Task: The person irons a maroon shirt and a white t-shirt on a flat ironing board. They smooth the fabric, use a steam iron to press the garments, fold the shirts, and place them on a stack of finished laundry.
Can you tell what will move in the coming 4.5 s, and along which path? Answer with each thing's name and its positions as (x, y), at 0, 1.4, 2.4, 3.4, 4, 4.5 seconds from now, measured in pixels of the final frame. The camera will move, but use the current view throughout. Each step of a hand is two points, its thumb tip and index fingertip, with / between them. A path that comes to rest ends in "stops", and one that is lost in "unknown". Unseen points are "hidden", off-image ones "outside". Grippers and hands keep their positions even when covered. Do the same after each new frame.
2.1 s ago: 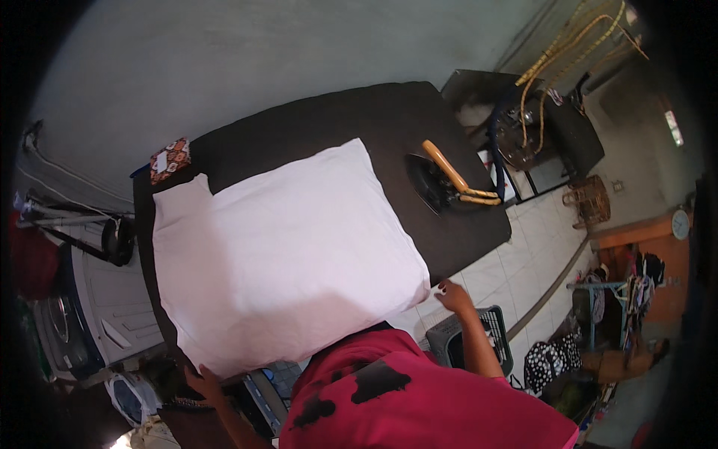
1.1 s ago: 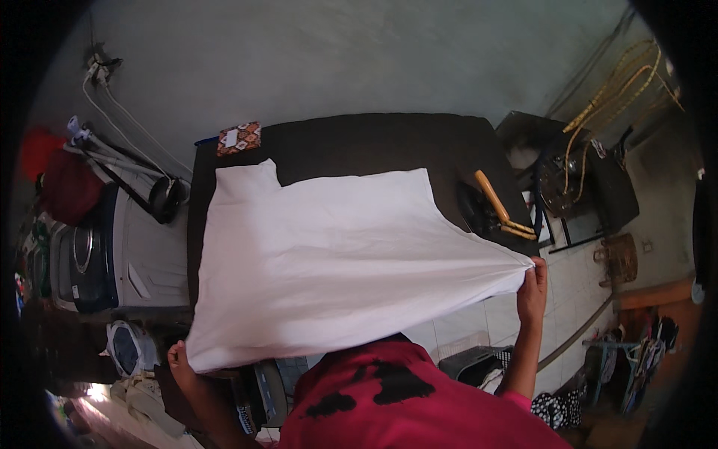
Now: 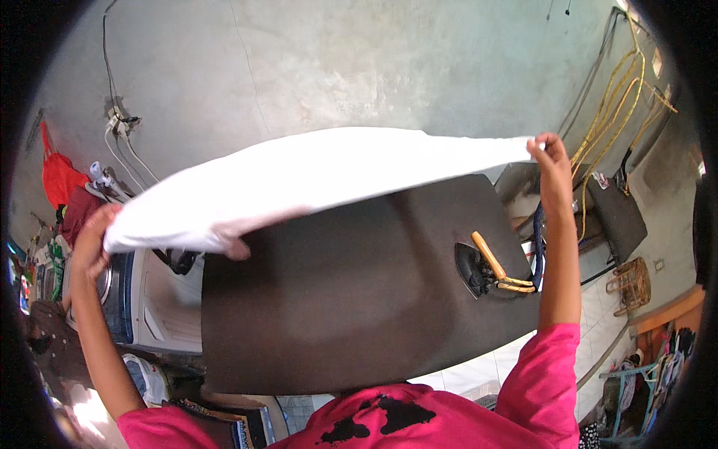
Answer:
white t-shirt: (314, 177) (333, 285) stops
black steam iron with wooden handle: (480, 267) (480, 267) (480, 267) (323, 342) (258, 340) (429, 306)
left hand: (111, 213)/(119, 208) (270, 405)/(272, 404) (295, 350)/(280, 331) (245, 369)/(245, 372) (247, 358)/(237, 350) (260, 333)/(245, 319)
right hand: (531, 143)/(537, 138) (471, 320)/(479, 314) (455, 303)/(470, 285) (314, 345)/(323, 328) (244, 339)/(253, 321) (427, 284)/(444, 282)

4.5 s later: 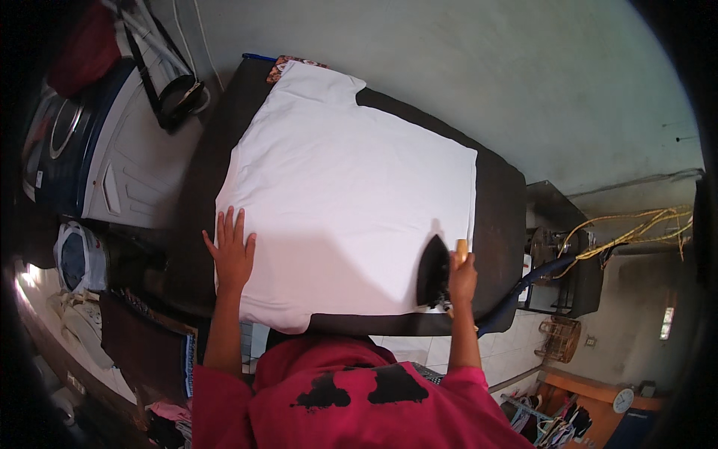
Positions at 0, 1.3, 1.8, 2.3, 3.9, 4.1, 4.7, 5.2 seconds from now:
white t-shirt: (342, 208) (342, 208) (342, 208) (342, 208) (342, 208) (342, 208) (334, 255) (338, 238)
black steam iron with wooden handle: (442, 272) (361, 253) (427, 274) (435, 301) (485, 259) (487, 259) (492, 264) (492, 264)
left hand: (251, 234)/(239, 211) (218, 196)/(214, 197) (234, 203)/(225, 186) (273, 239)/(266, 213) (209, 240)/(194, 227) (204, 252)/(196, 253) (196, 314)/(191, 321) (252, 191)/(245, 171)
right hand: (454, 252)/(466, 255) (360, 237)/(382, 225) (433, 261)/(445, 255) (449, 288)/(460, 296) (500, 247)/(510, 249) (487, 266)/(501, 263) (448, 347)/(449, 346) (453, 213)/(464, 199)

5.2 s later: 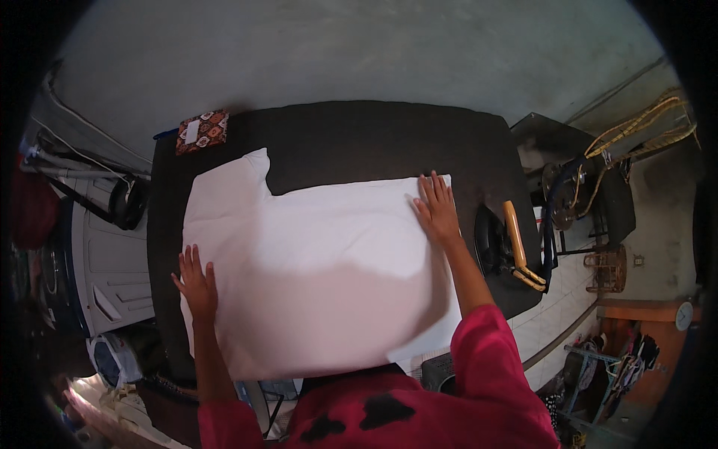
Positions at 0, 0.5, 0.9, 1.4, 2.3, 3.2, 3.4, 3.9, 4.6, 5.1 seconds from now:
black steam iron with wooden handle: (498, 238) (502, 241) (483, 243) (261, 305) (397, 254) (368, 217) (402, 209) (432, 286) (405, 203) (468, 195)
left hand: (205, 265)/(193, 248) (185, 277)/(178, 281) (187, 291)/(187, 291) (190, 293)/(186, 295) (191, 279)/(186, 276) (193, 205)/(192, 212) (193, 203)/(192, 210) (188, 204)/(186, 210) (171, 362)/(164, 366) (218, 376)/(224, 360)
right hand: (426, 201)/(434, 180) (507, 223)/(521, 218) (482, 229)/(494, 222) (245, 320)/(251, 295) (390, 236)/(412, 235) (359, 195)/(385, 195) (397, 183)/(418, 189) (438, 271)/(457, 271) (404, 188)/(424, 186) (469, 173)/(485, 174)

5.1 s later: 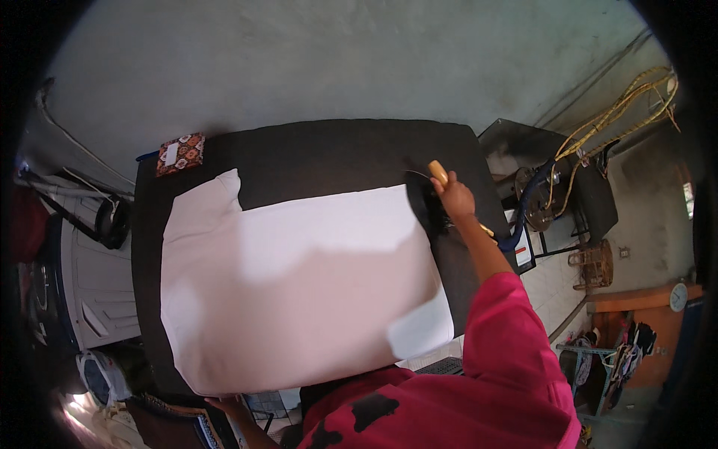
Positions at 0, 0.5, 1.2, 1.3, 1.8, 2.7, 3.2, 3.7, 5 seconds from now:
white t-shirt: (301, 286) (290, 290) (275, 273) (282, 272) (281, 278) (290, 276) (294, 279) (280, 274) (280, 274)
black steam iron with wooden handle: (433, 202) (448, 200) (448, 200) (448, 200) (448, 200) (448, 200) (448, 200) (448, 200) (247, 365)
left hand: (204, 396)/(210, 379) (263, 428)/(261, 424) (177, 346)/(179, 349) (185, 356)/(185, 360) (188, 367)/(186, 372) (252, 365)/(238, 346) (245, 327)/(247, 308) (283, 346)/(273, 324) (191, 373)/(179, 367)
right hand: (431, 180)/(448, 180) (434, 346)/(439, 333) (448, 271)/(439, 279) (441, 274)/(438, 278) (444, 287)/(448, 285) (443, 289)/(447, 290) (425, 273)/(423, 259) (423, 275)/(440, 253) (245, 367)/(250, 346)

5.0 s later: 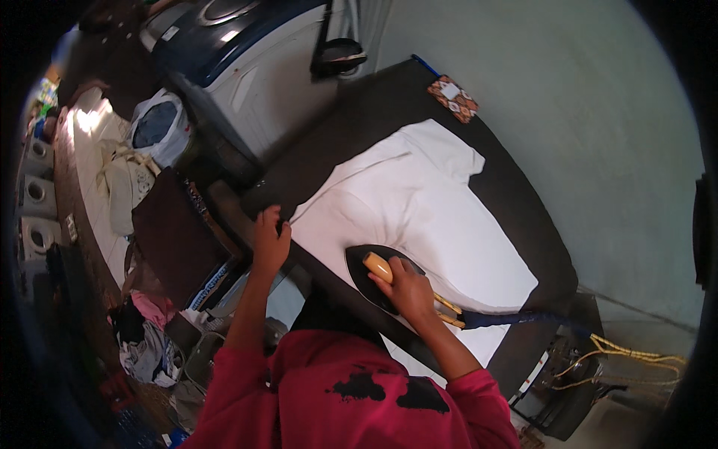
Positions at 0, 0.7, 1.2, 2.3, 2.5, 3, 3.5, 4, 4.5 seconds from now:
black steam iron with wooden handle: (381, 276) (337, 243) (403, 290) (502, 350) (511, 361) (519, 357) stops
left hand: (291, 225)/(287, 209) (287, 227)/(284, 225) (319, 227)/(316, 201) (302, 222)/(303, 198) (305, 229)/(308, 206) (368, 207)/(374, 225) (347, 186)/(344, 196) (344, 178)/(341, 173) (393, 138)/(385, 131)
right hand: (373, 275)/(394, 266) (329, 238)/(352, 227) (401, 283)/(421, 282) (519, 339)/(519, 351) (526, 350)/(533, 356) (413, 224)/(417, 222) (383, 286)/(378, 265) (380, 290)/(387, 262) (519, 279)/(526, 262)

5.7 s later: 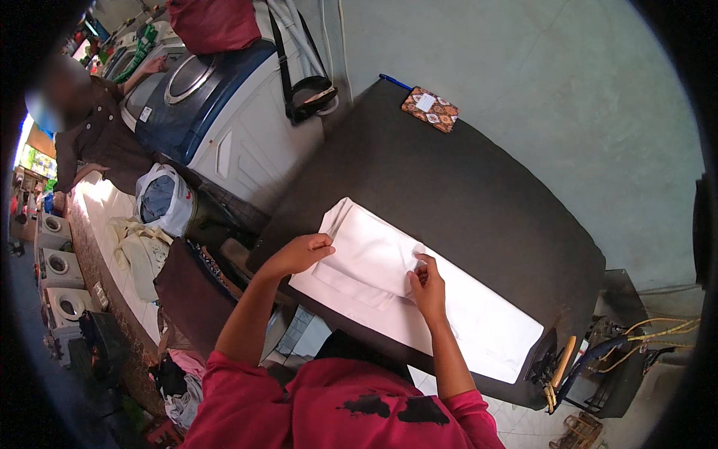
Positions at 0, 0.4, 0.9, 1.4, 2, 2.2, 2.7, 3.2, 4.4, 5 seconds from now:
white t-shirt: (409, 294) (412, 292) (417, 304) (417, 304) (417, 304) (417, 304) (417, 304) (417, 304) (400, 295) (472, 319)
black steam iron with wooden handle: (552, 359) (552, 359) (552, 359) (552, 359) (552, 359) (552, 350) (539, 339) (438, 276) (545, 339) hidden
left hand: (333, 251)/(328, 253) (331, 226)/(326, 225) (336, 195)/(332, 195) (334, 194)/(332, 186) (397, 308)/(405, 305) (391, 284)/(402, 276) (330, 194)/(327, 199) (332, 197)/(329, 196) (416, 358)/(434, 335) (445, 352)/(456, 333)
right hand: (413, 275)/(419, 258) (431, 291)/(432, 281) (509, 328)/(513, 321) (510, 343)/(528, 334) (507, 372)/(510, 361) (547, 352)/(557, 347) (553, 325)/(560, 323) (432, 265)/(450, 261) (510, 359)/(524, 358) (583, 354)/(589, 337)

